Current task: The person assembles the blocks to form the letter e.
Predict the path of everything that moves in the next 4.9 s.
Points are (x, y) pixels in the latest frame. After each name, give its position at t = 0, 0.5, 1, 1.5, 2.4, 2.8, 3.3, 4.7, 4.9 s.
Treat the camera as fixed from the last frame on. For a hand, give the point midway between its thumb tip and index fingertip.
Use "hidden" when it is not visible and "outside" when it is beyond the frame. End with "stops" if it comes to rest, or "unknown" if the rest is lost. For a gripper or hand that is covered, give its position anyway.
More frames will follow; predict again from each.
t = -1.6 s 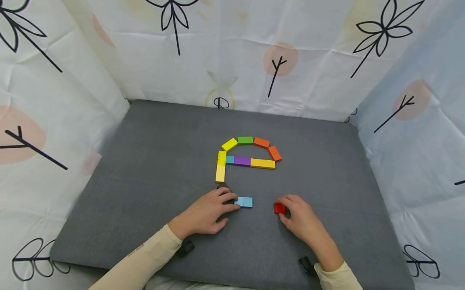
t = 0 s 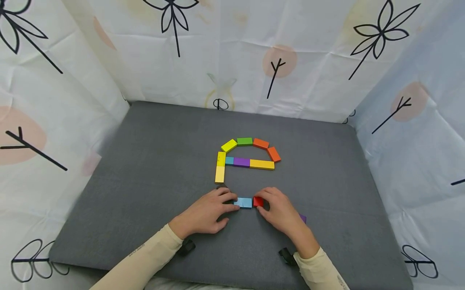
purple cube block: (303, 219) (303, 219) (303, 219) (303, 219) (303, 219) (303, 219) (303, 219) (297, 217) (294, 215)
right hand: (254, 205) (253, 206) (252, 207) (252, 207) (292, 203) (301, 216) (299, 220) (296, 220) (294, 217)

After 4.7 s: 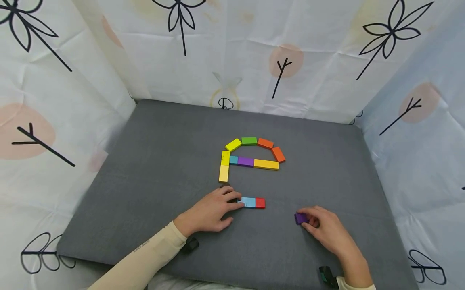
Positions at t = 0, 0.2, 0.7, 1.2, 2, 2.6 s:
purple cube block: (301, 218) (298, 216) (292, 206) (283, 203) (271, 204) (270, 203)
right hand: (300, 221) (297, 218) (291, 209) (282, 207) (269, 207) (266, 207)

